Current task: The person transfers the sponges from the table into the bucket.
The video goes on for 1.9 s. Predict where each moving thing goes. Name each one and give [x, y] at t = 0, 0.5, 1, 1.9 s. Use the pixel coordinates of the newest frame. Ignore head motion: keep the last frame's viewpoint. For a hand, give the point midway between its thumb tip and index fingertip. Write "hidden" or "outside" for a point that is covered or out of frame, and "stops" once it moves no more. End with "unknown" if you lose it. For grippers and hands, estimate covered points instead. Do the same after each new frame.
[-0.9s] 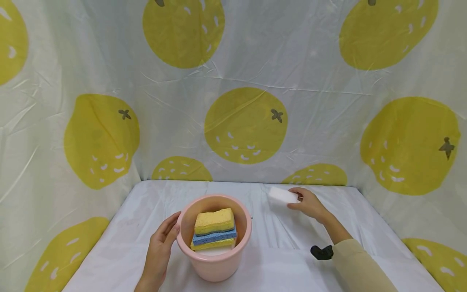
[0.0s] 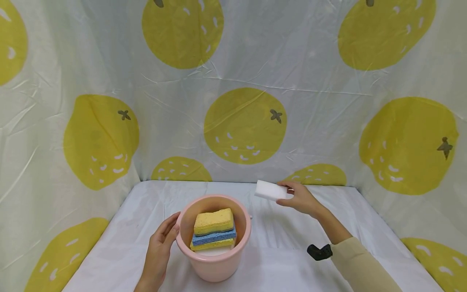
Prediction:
white rectangular sponge: [271, 191] [262, 191] [245, 195] [220, 215]
right hand: [281, 194] [272, 194] [257, 199] [233, 217]

